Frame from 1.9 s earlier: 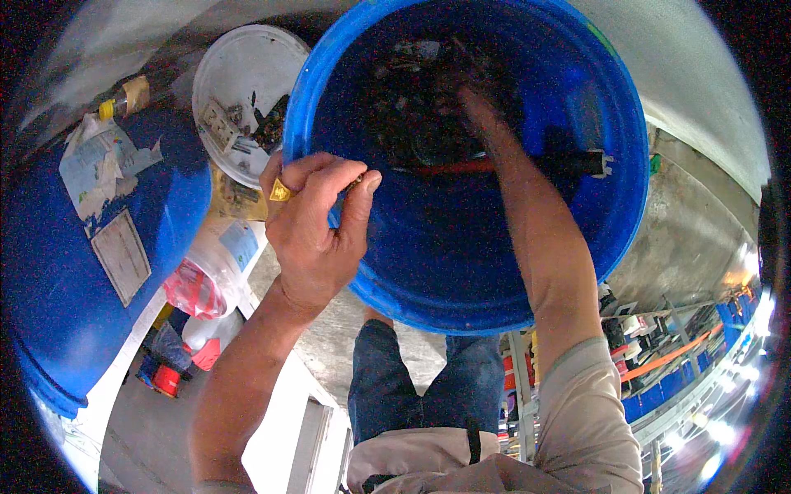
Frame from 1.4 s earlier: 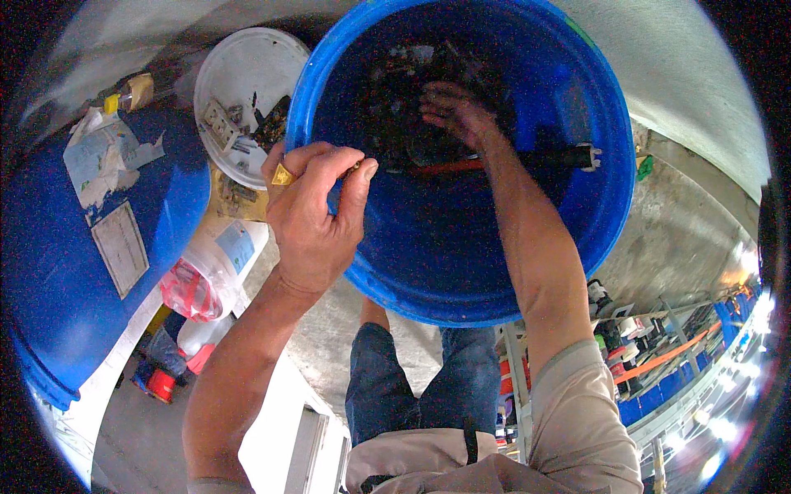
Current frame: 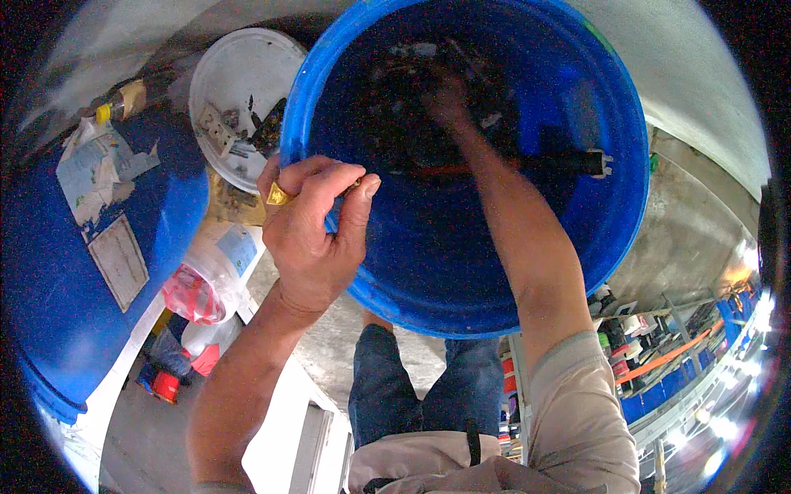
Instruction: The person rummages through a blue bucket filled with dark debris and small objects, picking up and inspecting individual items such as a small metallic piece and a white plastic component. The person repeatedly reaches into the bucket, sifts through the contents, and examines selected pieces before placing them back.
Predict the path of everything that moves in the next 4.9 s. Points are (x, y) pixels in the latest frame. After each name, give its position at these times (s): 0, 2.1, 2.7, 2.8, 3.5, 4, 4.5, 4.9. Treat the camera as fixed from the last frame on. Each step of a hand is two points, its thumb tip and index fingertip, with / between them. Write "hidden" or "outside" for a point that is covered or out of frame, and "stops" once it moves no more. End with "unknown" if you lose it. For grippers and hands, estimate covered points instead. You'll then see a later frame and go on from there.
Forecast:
open blue plastic bucket: (465, 158) (461, 151) (459, 149) (461, 150) (463, 146) (466, 146) (479, 157) (475, 178)
small dark metal piece: (360, 183) (357, 187) (361, 189) (363, 187) (357, 191) (357, 192) (365, 179) (355, 167)
left hand: (371, 184)/(359, 173) (374, 186)/(361, 176) (373, 188)/(361, 176) (373, 187)/(361, 175) (368, 190)/(358, 178) (370, 192)/(359, 178) (373, 182)/(364, 169) (367, 174)/(354, 157)

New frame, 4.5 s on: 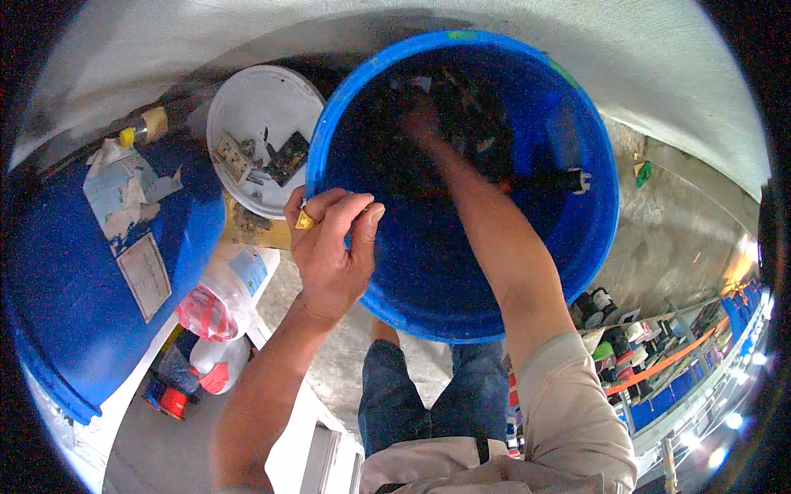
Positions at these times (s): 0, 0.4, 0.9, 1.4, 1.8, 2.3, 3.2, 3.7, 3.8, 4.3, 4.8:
open blue plastic bucket: (462, 185) (460, 209) (473, 214) stops
small dark metal piece: (370, 207) (361, 198) (368, 326) outside outside hidden hidden hidden hidden hidden hidden
thin pale metal strip: hidden (429, 166) (459, 312) outside outside outside hidden hidden hidden hidden hidden
left hand: (376, 210)/(368, 200) (371, 203)/(360, 189) (325, 276)/(330, 261) outside/(371, 487) outside outside unknown
right hand: (397, 100)/(397, 92) (438, 159)/(429, 152) (472, 324)/(463, 315) outside outside unknown

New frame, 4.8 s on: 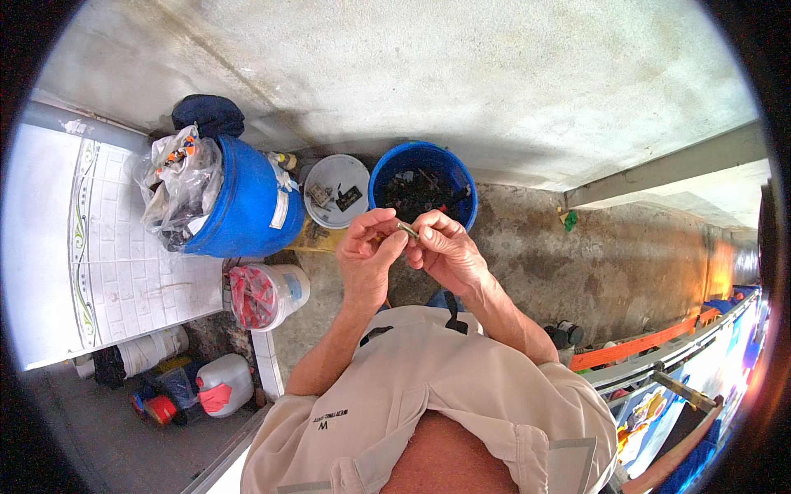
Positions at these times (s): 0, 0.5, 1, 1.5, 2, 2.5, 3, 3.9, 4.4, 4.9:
thin pale metal strip: (408, 228) (408, 233) (409, 236) (414, 240) (412, 241) (410, 240) (411, 236) (406, 239) (410, 242) (412, 247)
left hand: (402, 239)/(391, 213) (402, 241)/(391, 214) (406, 245)/(392, 215) (414, 251)/(399, 221) (411, 249)/(405, 226) (401, 246)/(400, 228) (400, 239)/(399, 229) (396, 235)/(396, 233) (399, 242)/(400, 235) (401, 245)/(404, 242)
right hand: (428, 229)/(420, 225) (427, 232)/(419, 230) (426, 238)/(421, 234) (426, 244)/(422, 238) (425, 245)/(421, 240) (429, 239)/(421, 237) (428, 234)/(421, 232) (418, 246)/(412, 236) (421, 248)/(415, 238) (424, 253)/(417, 244)

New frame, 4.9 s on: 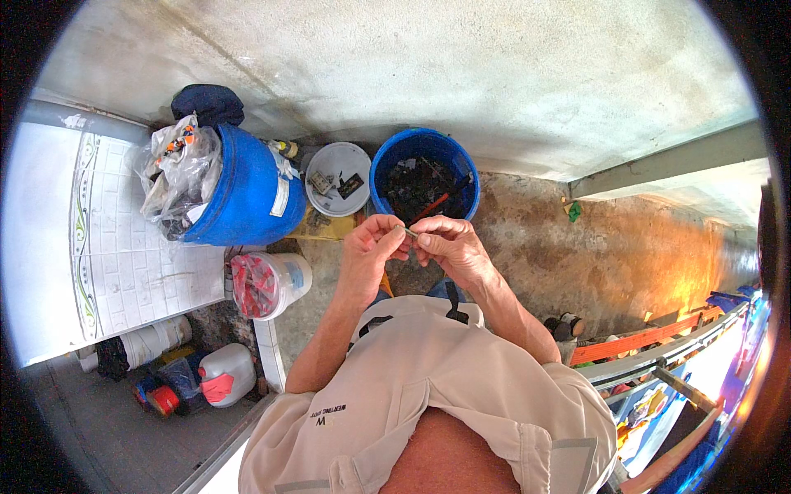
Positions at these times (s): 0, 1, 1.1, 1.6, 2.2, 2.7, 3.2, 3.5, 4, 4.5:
right hand: (422, 238)/(415, 229) (421, 238)/(414, 232) (419, 237)/(412, 230) (419, 234)/(413, 227) (408, 247)/(405, 239) stops

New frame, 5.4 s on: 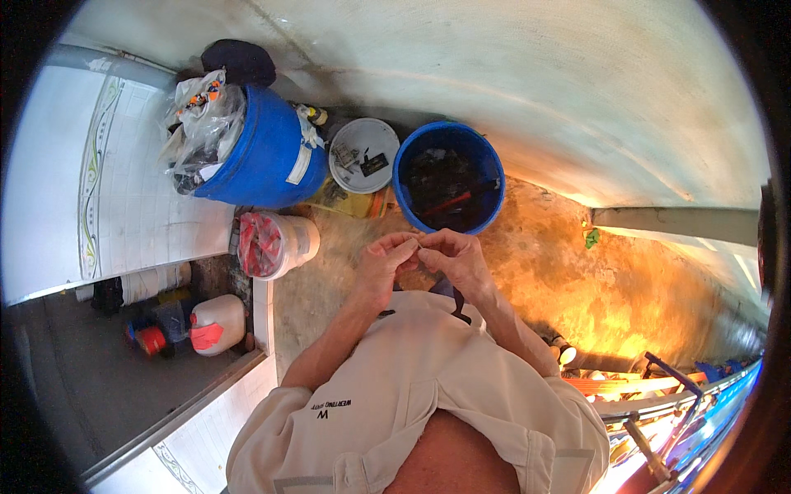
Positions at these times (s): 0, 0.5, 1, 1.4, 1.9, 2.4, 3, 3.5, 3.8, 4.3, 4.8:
thin pale metal strip: (419, 245) (388, 229) (371, 207) (386, 193) (403, 178) (416, 166) stops
left hand: (411, 243)/(415, 240) (381, 227)/(389, 227) (370, 206)/(372, 211) (386, 222)/(385, 222) (414, 170)/(416, 165) stops
right hand: (422, 254)/(420, 246) (390, 238)/(393, 234) (402, 226)/(404, 225) (443, 235)/(446, 231) (426, 213)/(432, 208) (417, 214)/(419, 212) (435, 198)/(441, 193) (435, 204)/(440, 201) (414, 209)/(417, 211) (430, 209)/(436, 205) (441, 203)/(446, 199)

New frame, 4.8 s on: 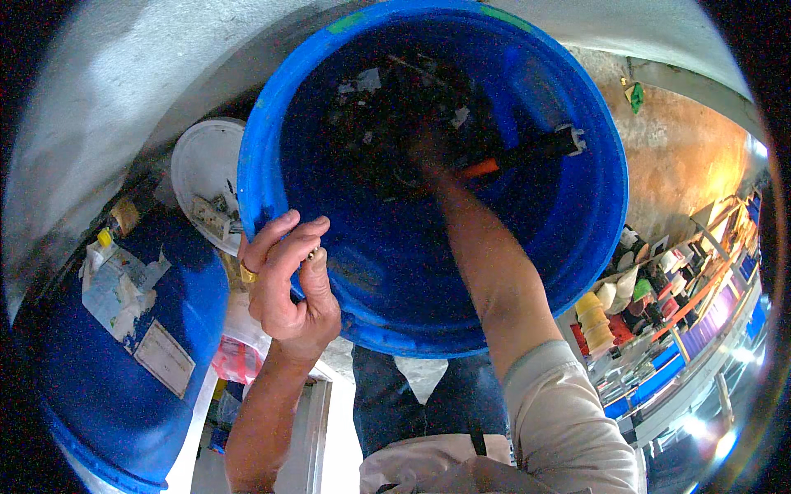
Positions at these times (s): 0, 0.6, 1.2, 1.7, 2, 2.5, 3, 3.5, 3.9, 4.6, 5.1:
open blue plastic bucket: (433, 177) (425, 176) (419, 172) (432, 193) (439, 198) (441, 202) (442, 201) (444, 201) (443, 199) (440, 189) (448, 196)
thin pale metal strip: (314, 253) (319, 257) (325, 260) (326, 240) (330, 231) (328, 230) (326, 226) (327, 227) (325, 226) (329, 226) hidden
small white plastic component: hidden hidden hidden hidden (389, 146) (418, 203) (432, 241) (418, 237) hidden hidden hidden
left hand: (318, 249)/(315, 234) (322, 248)/(319, 240) (331, 252)/(326, 244) (326, 237)/(326, 225) (330, 229)/(326, 218) (331, 229)/(324, 219) (327, 227)/(323, 218) (328, 228)/(323, 218) (327, 227)/(322, 218) (329, 229)/(327, 219) (276, 269)/(267, 260)
right hand: (412, 136)/(415, 124) (413, 127)/(418, 115) (427, 109)/(434, 99) (404, 123)/(404, 117) (402, 152)/(394, 139) (432, 199)/(416, 188) (436, 241)/(426, 240) (422, 234)/(415, 229) (423, 234)/(421, 226) (554, 257)/(577, 245) (560, 256)/(574, 243)

